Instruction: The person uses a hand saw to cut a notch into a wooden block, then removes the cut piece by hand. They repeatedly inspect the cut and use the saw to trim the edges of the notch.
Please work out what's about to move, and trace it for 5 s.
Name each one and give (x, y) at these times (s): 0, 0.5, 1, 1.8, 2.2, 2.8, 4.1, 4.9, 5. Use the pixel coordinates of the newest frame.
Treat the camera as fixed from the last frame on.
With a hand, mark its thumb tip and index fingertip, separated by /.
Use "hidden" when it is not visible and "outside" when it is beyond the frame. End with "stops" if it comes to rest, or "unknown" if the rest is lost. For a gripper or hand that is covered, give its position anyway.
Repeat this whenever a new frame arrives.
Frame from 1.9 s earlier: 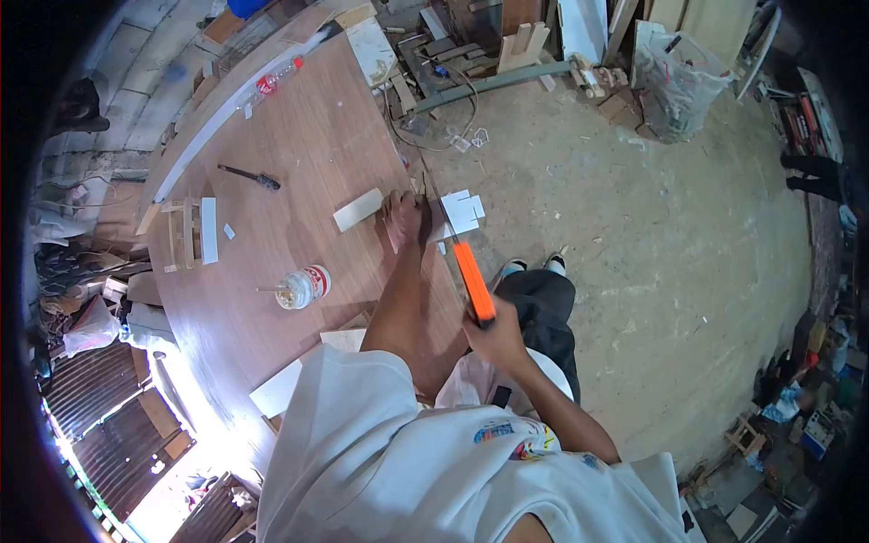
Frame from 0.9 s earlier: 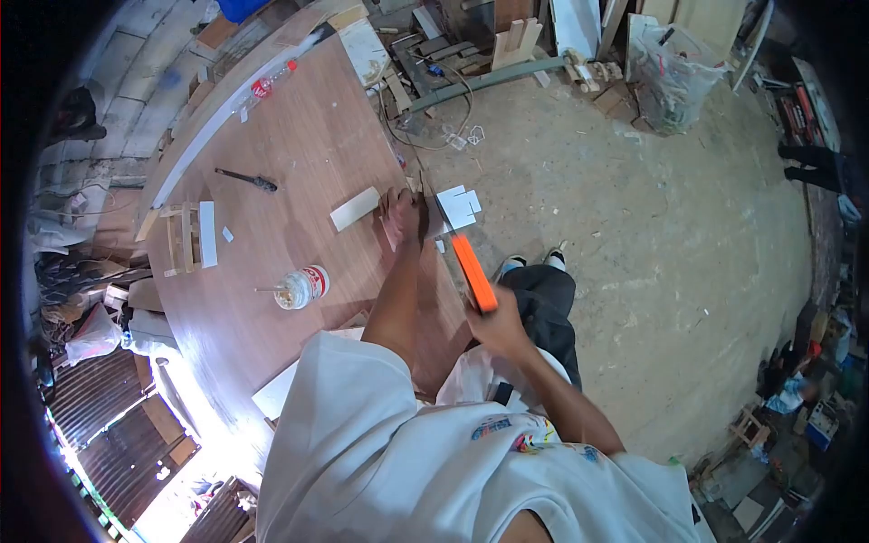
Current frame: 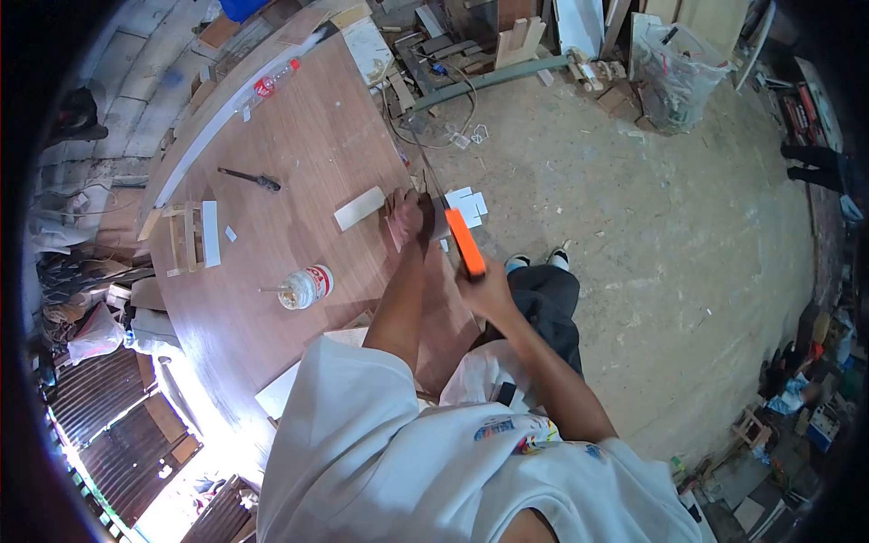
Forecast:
hand saw with orange handle: (456, 221) (444, 211) (453, 195) (450, 210) (466, 231) (472, 255) (475, 254) (455, 210) (468, 238)
right hand: (460, 275)/(464, 275) (449, 263)/(452, 261) (450, 235)/(459, 234) (455, 258)/(461, 241) (469, 285)/(471, 272) (470, 307)/(476, 310) (475, 306)/(481, 311) (458, 254)/(464, 261) (469, 283)/(476, 289)

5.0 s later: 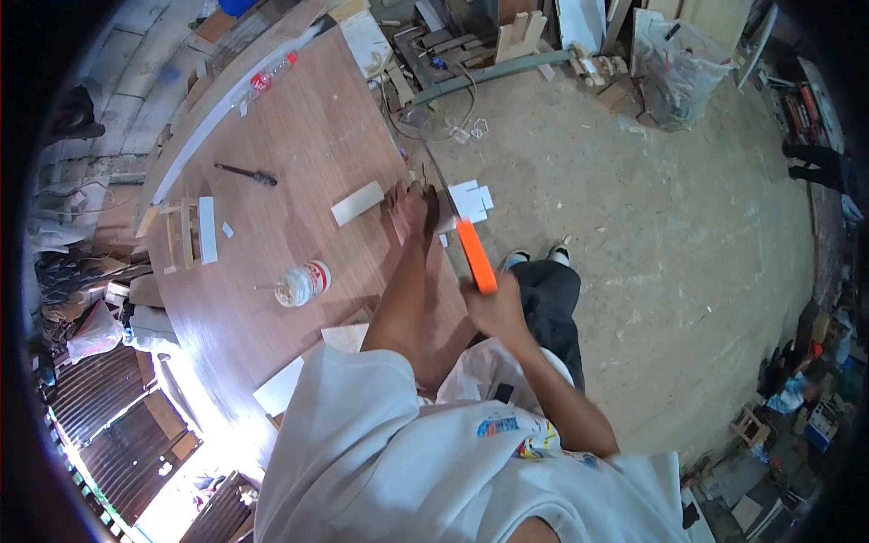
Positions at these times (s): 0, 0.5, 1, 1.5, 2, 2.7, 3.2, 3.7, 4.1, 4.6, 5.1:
hand saw with orange handle: (467, 233) (476, 256) (489, 275) (490, 279) (468, 232) (440, 152) (452, 205) (461, 215) (447, 215) (446, 202) (447, 196)
left hand: (427, 182)/(419, 183) (427, 191)/(419, 192) (422, 188)/(416, 192) (427, 188)/(418, 192) (429, 184)/(419, 188) (448, 233)/(432, 186) stops
right hand: (467, 280)/(475, 286) (477, 309)/(482, 313) (487, 324)/(491, 326) (489, 326)/(493, 330) (465, 279)/(473, 287) (419, 160)/(429, 163) (456, 248)/(458, 248) (468, 270)/(467, 261) (458, 267)/(460, 264) (455, 252)/(458, 249) (451, 256)/(456, 253)

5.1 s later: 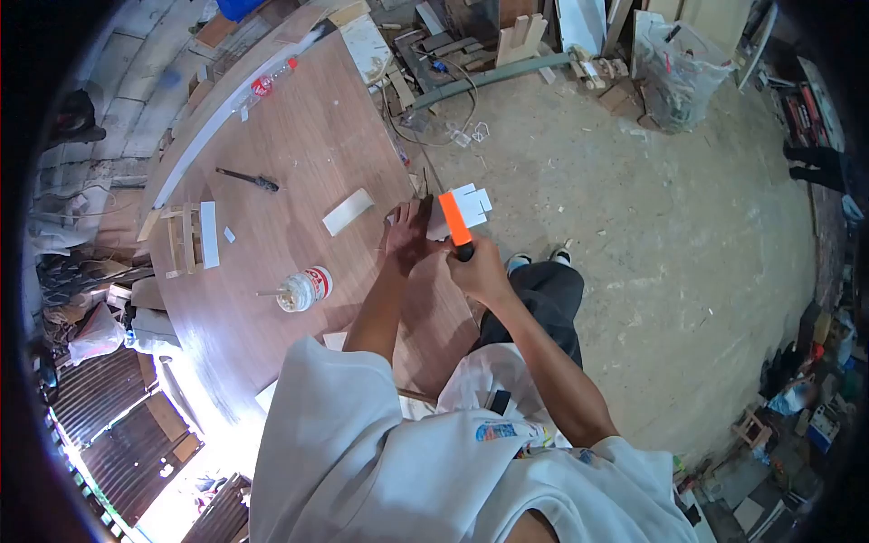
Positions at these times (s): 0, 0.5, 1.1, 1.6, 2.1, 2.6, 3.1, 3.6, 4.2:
hand saw with orange handle: (448, 202) (451, 216) (468, 245) (476, 248) (458, 205) (437, 193) (437, 220) (443, 221) (457, 248)
right hand: (452, 263)/(457, 260) (460, 269)/(465, 267) (470, 298)/(475, 296) (481, 301)/(490, 304) (462, 256)/(466, 252) (429, 215)/(442, 217) (451, 270)/(451, 262) (452, 268)/(454, 261) (466, 301)/(460, 276)

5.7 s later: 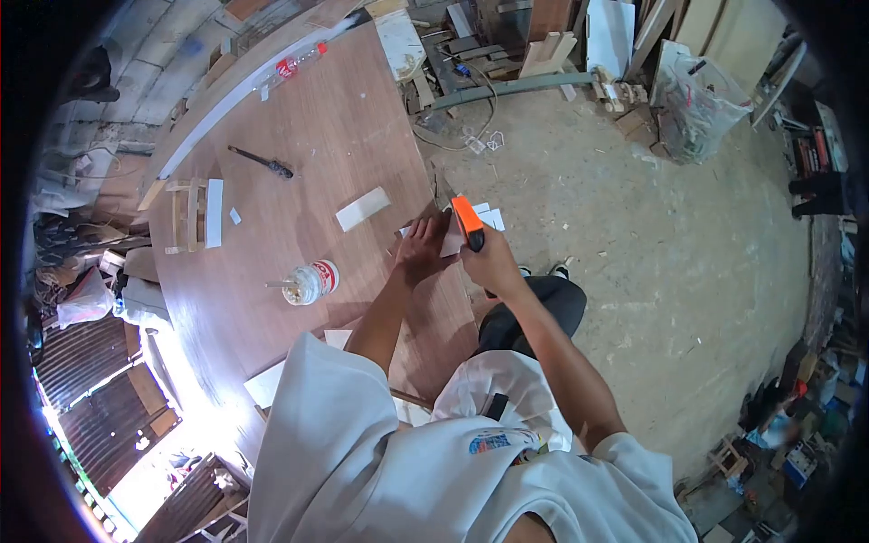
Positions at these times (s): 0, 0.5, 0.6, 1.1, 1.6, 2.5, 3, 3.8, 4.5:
hand saw with orange handle: (462, 209) (484, 260) (499, 289) (462, 210) (474, 238) (481, 228) (496, 244) (467, 207) (464, 257)
right hand: (469, 243)/(467, 236) (495, 325)/(494, 315) (506, 354)/(507, 341) (465, 248)/(464, 239) (472, 289)/(477, 286) (476, 241)/(478, 232) (498, 270)/(500, 262) (462, 233)/(464, 230) (463, 310)/(471, 307)

